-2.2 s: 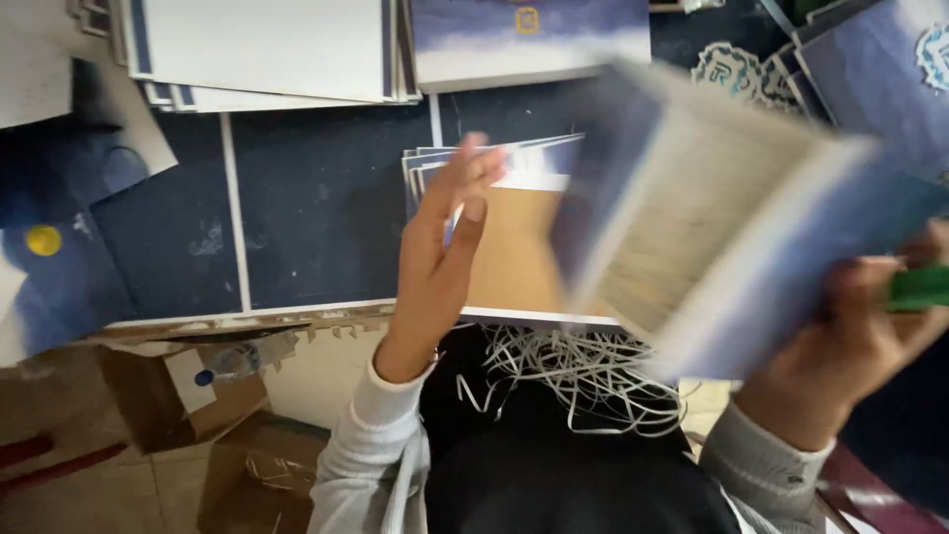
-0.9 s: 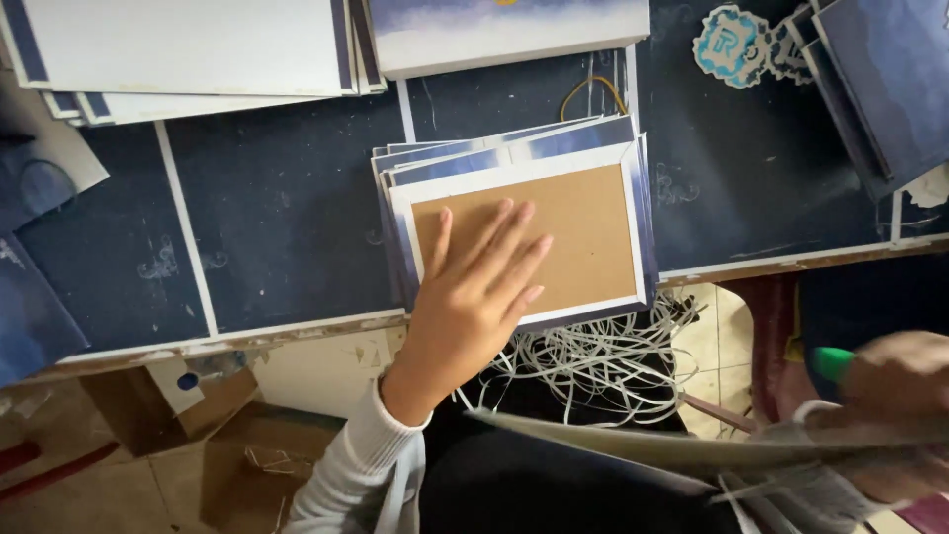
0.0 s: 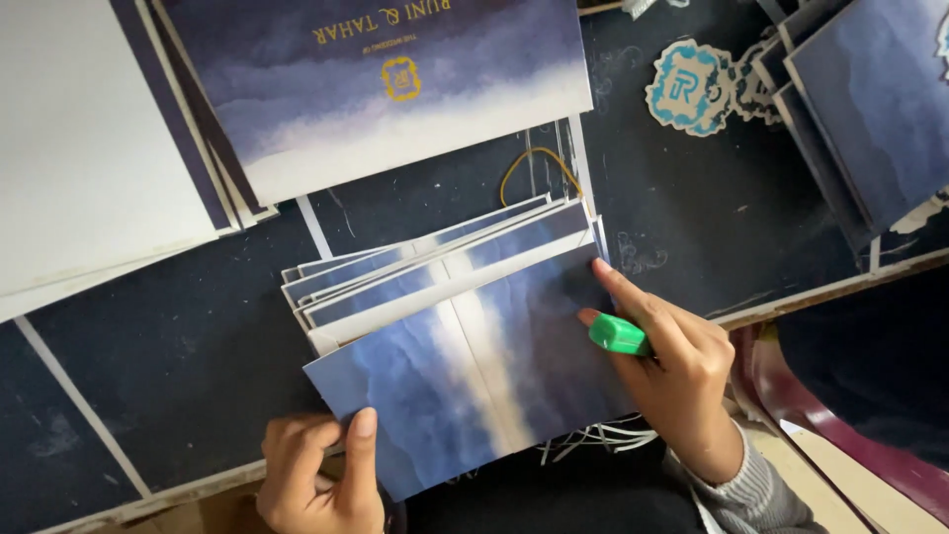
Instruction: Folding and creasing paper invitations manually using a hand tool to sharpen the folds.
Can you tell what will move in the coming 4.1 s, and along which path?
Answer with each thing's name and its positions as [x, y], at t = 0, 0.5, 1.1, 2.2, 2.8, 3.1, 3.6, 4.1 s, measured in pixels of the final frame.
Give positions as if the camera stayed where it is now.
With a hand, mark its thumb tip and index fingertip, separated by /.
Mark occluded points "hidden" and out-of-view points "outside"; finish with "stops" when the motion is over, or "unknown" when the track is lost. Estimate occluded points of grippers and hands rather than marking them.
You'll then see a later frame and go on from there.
green creasing tool: [620, 335] [620, 328] [617, 325] [628, 317] [619, 310] [695, 319] [659, 314] [651, 319]
blue gatefold invitation card: [477, 371] [477, 356] [475, 358] [474, 359] [471, 362] [475, 367] [469, 352] [470, 349]
left hand: [367, 409]/[357, 438] [367, 400]/[356, 431] [365, 393]/[357, 422] [382, 379]/[357, 428] [374, 375]/[357, 426] [371, 372]/[352, 428] [358, 376]/[341, 416] [360, 371]/[337, 416]
right hand: [584, 313]/[603, 274] [585, 306]/[601, 267] [586, 303]/[597, 265] [594, 288]/[604, 264] [587, 302]/[595, 258] [618, 343]/[619, 306] [600, 360]/[624, 361] [596, 355]/[639, 360]

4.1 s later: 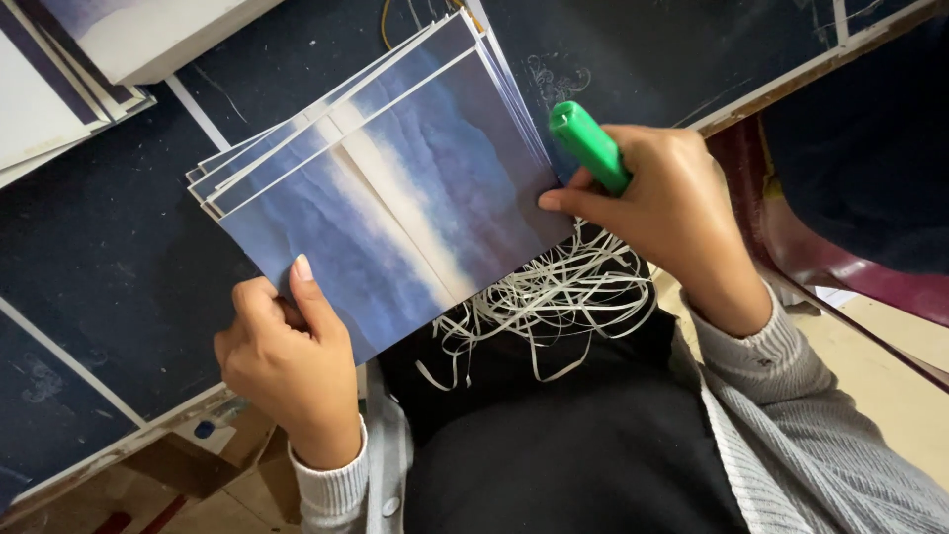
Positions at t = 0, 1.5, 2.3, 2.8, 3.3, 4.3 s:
green creasing tool: [590, 147] [279, 323] [448, 207] [533, 227] [571, 113] hidden
blue gatefold invitation card: [397, 212] [389, 225] [407, 213] [402, 225] [429, 211] [410, 225]
left hand: [298, 261]/[287, 310] [370, 362]/[287, 365] [394, 288]/[329, 227] [497, 312]/[462, 240] [497, 334]/[459, 259] [422, 390]/[335, 290]
right hand: [542, 203]/[587, 196] [346, 277]/[258, 305] [458, 260]/[452, 157] [528, 269]/[513, 182] [595, 172]/[586, 87] [485, 314]/[481, 301]

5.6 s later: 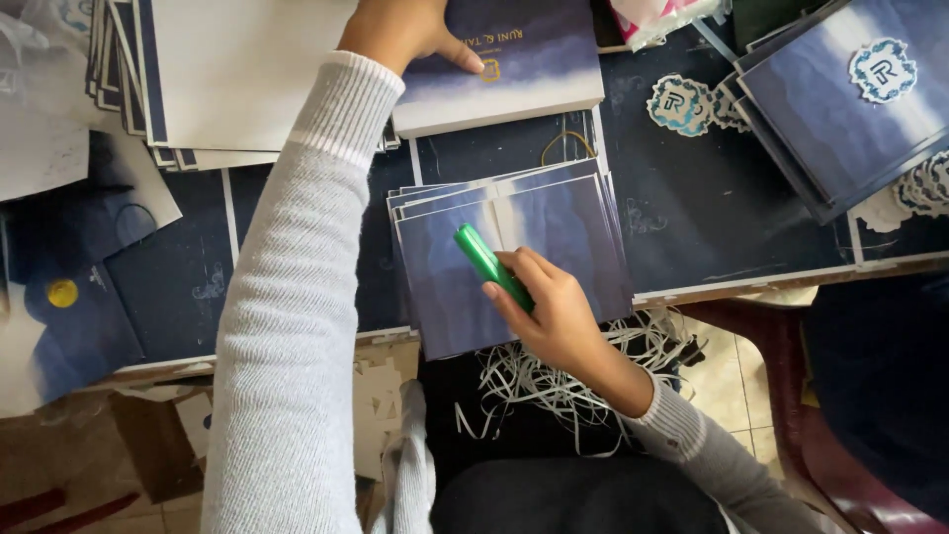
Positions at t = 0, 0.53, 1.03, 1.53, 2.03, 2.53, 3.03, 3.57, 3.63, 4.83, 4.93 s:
green creasing tool: [492, 267] [572, 276] [563, 296] [597, 284] [473, 328] [532, 372] [732, 349] [693, 355] [684, 366] [814, 382] [819, 425]
blue gatefold invitation card: [245, 62] [245, 62] [245, 62] [261, 82] [533, 166] [571, 260] [538, 354] [117, 238] [88, 246] [553, 365] [561, 378]
blue invitation cover board with brown back: [492, 47] [503, 61] [502, 271] [493, 259] stops
thin white tape backing strips: hidden hidden hidden hidden hidden hidden [606, 344] [519, 316] [521, 319] hidden hidden
left hand: [474, 76]/[442, 14] [474, 95]/[467, 76] [294, 150]/[225, 135] [183, 127]/[144, 136] [437, 295]/[434, 259] [507, 425]/[513, 355] [461, 336]/[431, 369] [43, 290]/[9, 252] outside [470, 259]/[505, 245] [409, 299]/[460, 299]
right hand: [490, 287]/[491, 265] [582, 288]/[565, 271] [553, 303]/[564, 279] [576, 289]/[593, 268] [471, 291]/[478, 264] [481, 387]/[507, 371] [639, 385]/[656, 383] [655, 375]/[662, 367] [652, 386]/[656, 381] [701, 361]/[731, 336] [706, 385]/[753, 359]

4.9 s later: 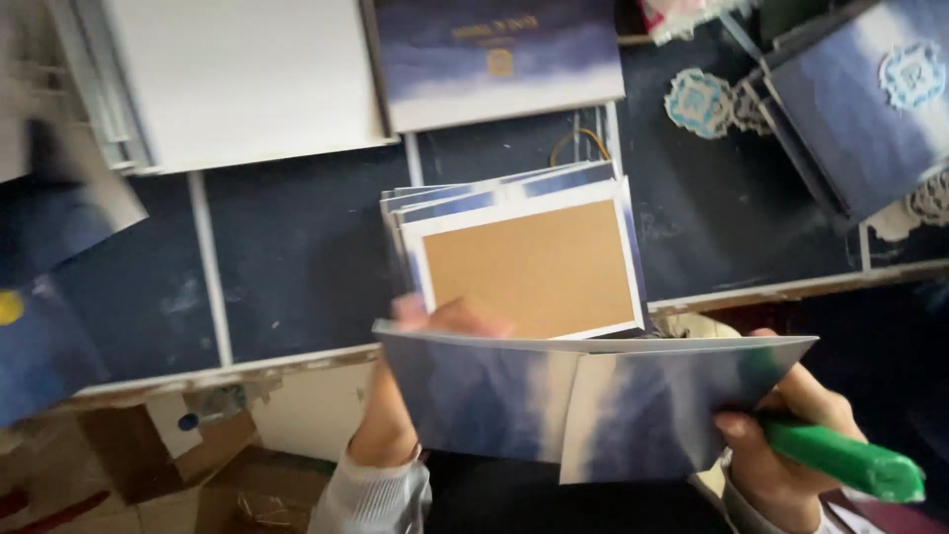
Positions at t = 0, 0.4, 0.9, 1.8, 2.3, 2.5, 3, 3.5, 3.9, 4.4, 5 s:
green creasing tool: [838, 457] [696, 325] [646, 287] [651, 281] [671, 280] [673, 278] [658, 274] [651, 264] [710, 277] [672, 275] [610, 212]
blue gatefold invitation card: [575, 408] [532, 310] [522, 280] [522, 272] [529, 284] [532, 286] [524, 281] stops
left hand: [412, 327]/[466, 324] [445, 331]/[416, 354] [425, 312]/[413, 338] [433, 294]/[421, 321] [441, 288]/[421, 320] [441, 289]/[416, 322] [446, 295]/[416, 322] [446, 295]/[421, 321] [437, 284]/[417, 313] [432, 281]/[413, 317] [440, 283]/[407, 315]
right hand: [722, 412]/[767, 383] [645, 309]/[686, 255] [628, 278]/[631, 234] [627, 273]/[633, 232] [636, 269]/[644, 234] [635, 268]/[647, 234] [630, 265]/[637, 231] [627, 261]/[631, 223] [645, 302]/[646, 291] [627, 309]/[659, 307] [627, 226]/[616, 196]

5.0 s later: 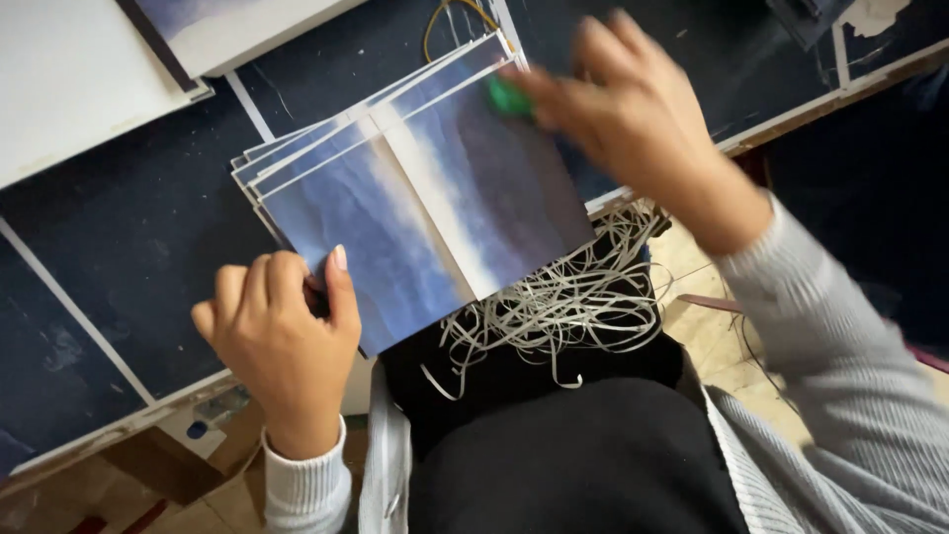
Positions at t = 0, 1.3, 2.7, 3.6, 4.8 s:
green creasing tool: [512, 96] [435, 395] [471, 267] [729, 134] [394, 32]
left hand: [332, 248]/[309, 294] [272, 314]/[254, 306] [454, 293]/[370, 203] [490, 313]/[475, 223] [361, 332]/[304, 284]
right hand: [538, 108]/[511, 73] [431, 408]/[390, 407] [459, 295]/[470, 221] [691, 171]/[774, 68] [447, 126]/[417, 46]

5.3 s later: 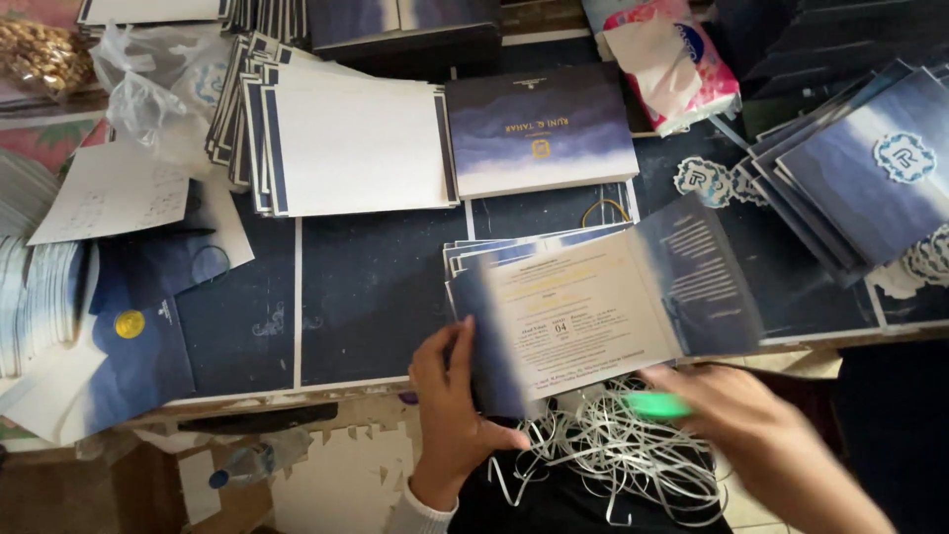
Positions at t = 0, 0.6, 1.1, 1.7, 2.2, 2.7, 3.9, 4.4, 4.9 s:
green creasing tool: [660, 403] [540, 311] [593, 245] [565, 134] [544, 69] hidden [565, 405] [713, 367] [798, 367]
blue gatefold invitation card: [356, 151] [356, 151] [356, 151] [367, 146] [330, 146] [249, 168] [678, 266] [666, 323] [387, 309]
blue invitation cover board with brown back: [540, 128] [540, 128] [540, 128] [540, 128] [545, 130] hidden [571, 308] stops
thin white tape backing strips: hidden hidden hidden hidden hidden hidden hidden [617, 368] [631, 351]
left hand: [528, 433]/[467, 323] [434, 257]/[420, 253] [350, 176]/[278, 150] [374, 185]/[321, 144] [338, 185]/[226, 162] [182, 214]/[168, 217] [579, 326]/[573, 277] [619, 398]/[610, 353] [286, 324]/[279, 328]
right hand: [699, 406]/[672, 370] [547, 332]/[550, 307] [587, 267]/[595, 242] [560, 161]/[563, 120] [553, 145]/[543, 52] unknown

